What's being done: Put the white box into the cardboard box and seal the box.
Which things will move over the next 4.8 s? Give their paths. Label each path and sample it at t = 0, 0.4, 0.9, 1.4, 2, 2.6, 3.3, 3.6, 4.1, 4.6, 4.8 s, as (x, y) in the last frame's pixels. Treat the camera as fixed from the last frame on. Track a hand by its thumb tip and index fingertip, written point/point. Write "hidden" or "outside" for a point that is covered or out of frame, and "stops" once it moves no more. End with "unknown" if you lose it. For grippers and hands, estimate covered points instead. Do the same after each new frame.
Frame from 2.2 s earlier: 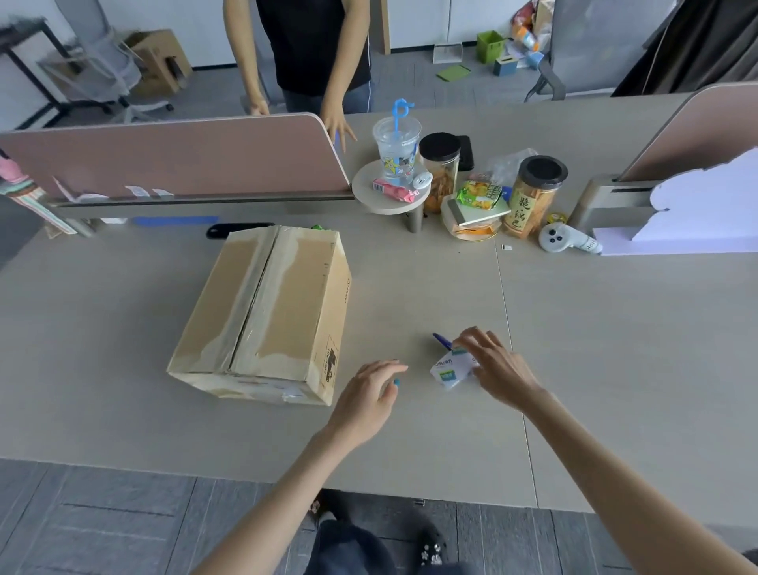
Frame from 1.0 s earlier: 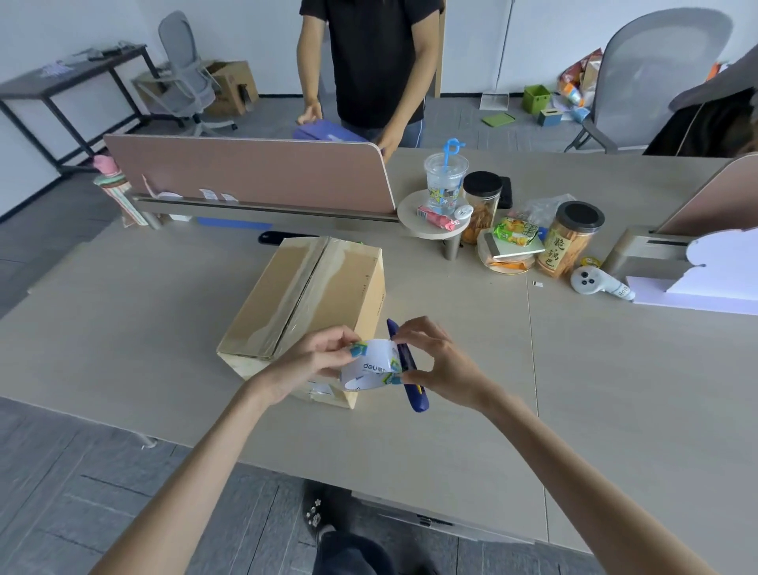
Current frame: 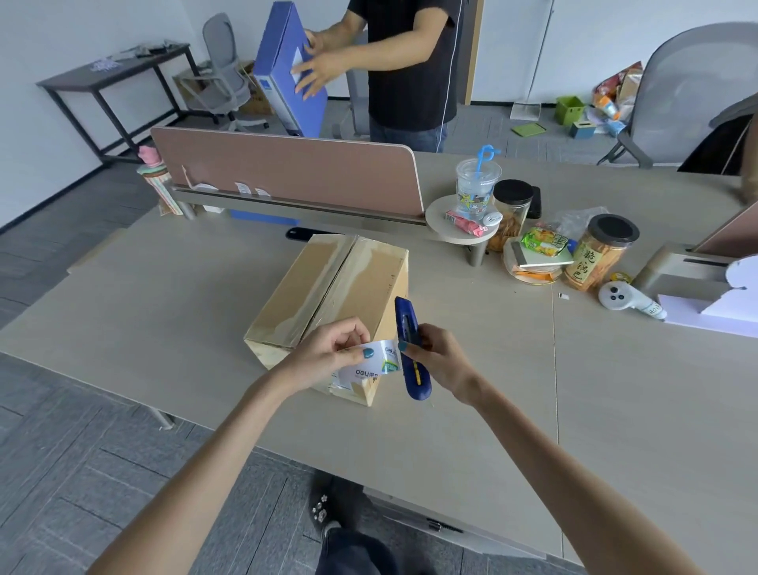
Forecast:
brown cardboard box: (333, 303) (333, 303) (333, 303) (338, 307) (326, 337) stops
roll of clear tape: (370, 360) (323, 347) (323, 270) (335, 256) (333, 282) (337, 269) (297, 297) stops
blue utility knife: (412, 349) (408, 311) (385, 244) (373, 242) (382, 266) (378, 240) (378, 269) (381, 279) (385, 281) (394, 269) (380, 277)
left hand: (369, 352)/(365, 351) (335, 324)/(312, 331) (329, 265)/(324, 266) (337, 248)/(332, 255) (334, 278)/(332, 277) (339, 262)/(326, 273) (342, 277)/(327, 276) stops
right hand: (403, 348)/(415, 351) (399, 310)/(413, 314) (379, 243)/(384, 244) (373, 239)/(379, 238) (383, 268)/(392, 266) (386, 244)/(384, 242) (381, 269)/(384, 268) (375, 280)/(381, 280) (372, 282)/(385, 281) (383, 260)/(380, 267) (370, 275)/(371, 276)

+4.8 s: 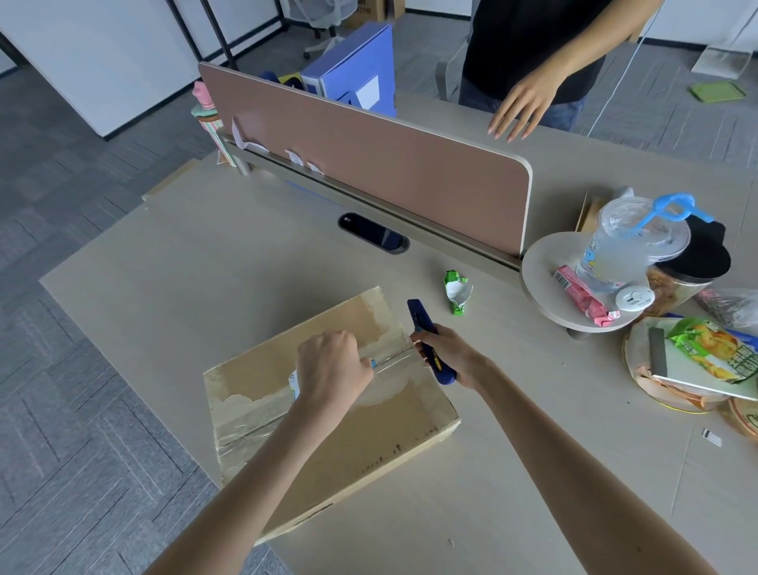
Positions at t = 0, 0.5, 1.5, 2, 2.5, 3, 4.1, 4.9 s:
roll of clear tape: (295, 382) (329, 384) (239, 432) (152, 499) (161, 484) (210, 466) (267, 479) (248, 496)
blue utility knife: (430, 340) (414, 322) (367, 346) (363, 345) (363, 343) (352, 344) (296, 397) (295, 452)
left hand: (365, 348)/(344, 359) (344, 357)/(324, 369) (256, 403)/(208, 418) (159, 458)/(118, 485) (165, 461)/(146, 487) (212, 445)/(196, 466) (267, 472)/(246, 481) (260, 483)/(255, 479)
right hand: (414, 340)/(415, 343) (407, 319)/(413, 311) (376, 352)/(371, 348) (372, 352)/(370, 350) (371, 350)/(369, 347) (364, 357)/(357, 348) (301, 446)/(309, 404) (304, 480)/(293, 446)

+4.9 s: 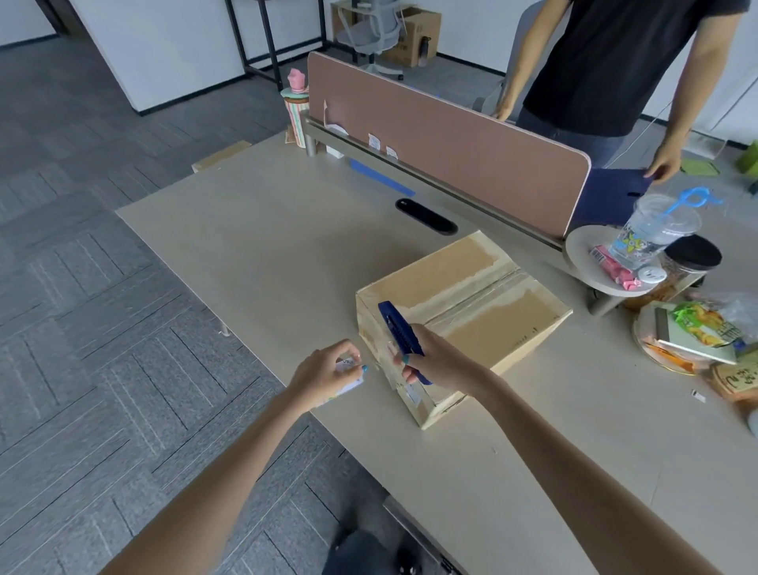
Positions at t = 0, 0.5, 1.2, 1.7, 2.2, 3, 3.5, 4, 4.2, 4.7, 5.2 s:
roll of clear tape: (348, 378) (345, 384) (355, 365) (339, 379) (334, 376) (320, 376) (332, 372) (344, 351) (332, 333) (335, 356) (309, 345)
blue utility knife: (403, 338) (397, 362) (391, 385) (386, 324) (401, 305) (371, 351) (366, 351) (370, 339) (354, 332) (342, 358) (341, 361)
left hand: (359, 369)/(354, 366) (358, 355)/(351, 361) (347, 350)/(345, 355) (333, 359)/(329, 360) (331, 354)/(328, 354) (318, 334)/(332, 351) (342, 348)/(341, 342) (339, 333)/(335, 340) (327, 325)/(318, 330) (331, 340)/(328, 344) (361, 328)/(363, 323)
right hand: (411, 357)/(398, 336) (416, 378)/(411, 366) (415, 409)/(404, 390) (401, 356)/(391, 333) (382, 340)/(408, 313) (367, 323)/(359, 343) (356, 348)/(357, 346) (362, 322)/(365, 340) (367, 321)/(375, 327) (396, 331)/(395, 321) (420, 331)/(421, 315)

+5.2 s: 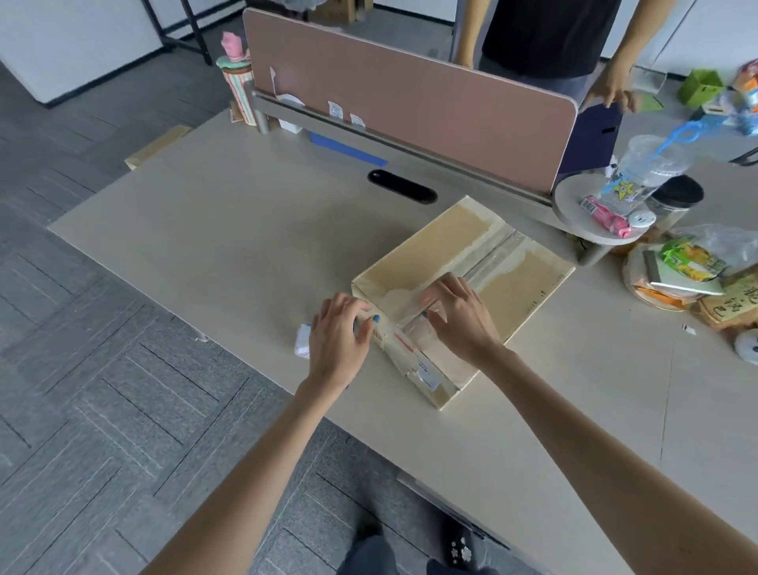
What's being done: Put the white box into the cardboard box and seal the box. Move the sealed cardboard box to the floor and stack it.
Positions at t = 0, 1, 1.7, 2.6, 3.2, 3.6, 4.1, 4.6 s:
brown cardboard box: (459, 290) (459, 290) (464, 300) (470, 304) (454, 282) (333, 278) outside outside
left hand: (366, 321)/(367, 315) (460, 316)/(459, 289) (444, 322)/(399, 302) (455, 326)/(414, 302) (426, 313)/(373, 274) (266, 355)/(181, 307) outside outside
right hand: (429, 313)/(427, 296) (497, 300)/(479, 274) (541, 263)/(535, 246) (554, 285)/(551, 257) (570, 268)/(572, 234) (462, 246)/(461, 202) (56, 271)/(61, 223) outside

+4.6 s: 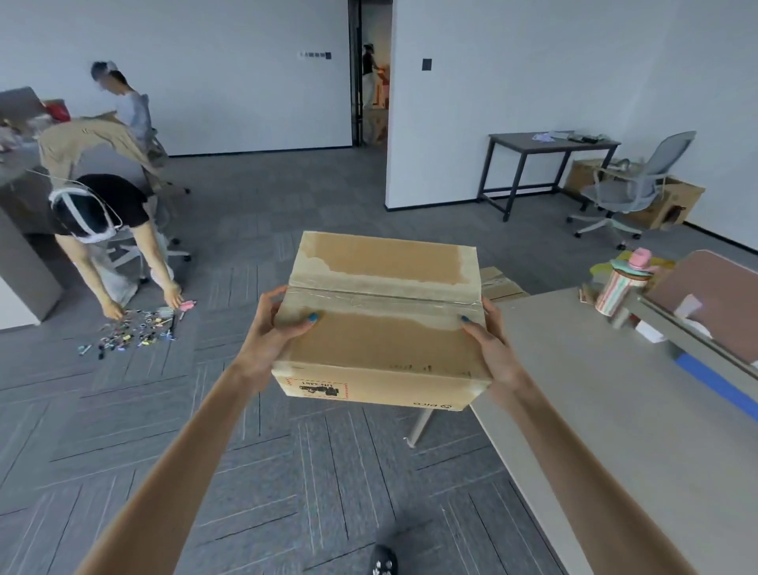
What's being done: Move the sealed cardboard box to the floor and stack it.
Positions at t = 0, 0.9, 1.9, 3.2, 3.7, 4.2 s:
brown cardboard box: (381, 318) (353, 177) (451, 165) (520, 230) (522, 270) (520, 283)
left hand: (315, 324)/(299, 290) (324, 171)/(319, 159) (437, 157)/(443, 151) (531, 214)/(550, 223) (537, 259)/(554, 263) (534, 268)/(552, 277)
right hand: (456, 321)/(468, 297) (389, 183)/(397, 176) (464, 174)/(476, 173) (496, 235)/(501, 237) (499, 271)/(503, 277) (496, 285)/(501, 293)

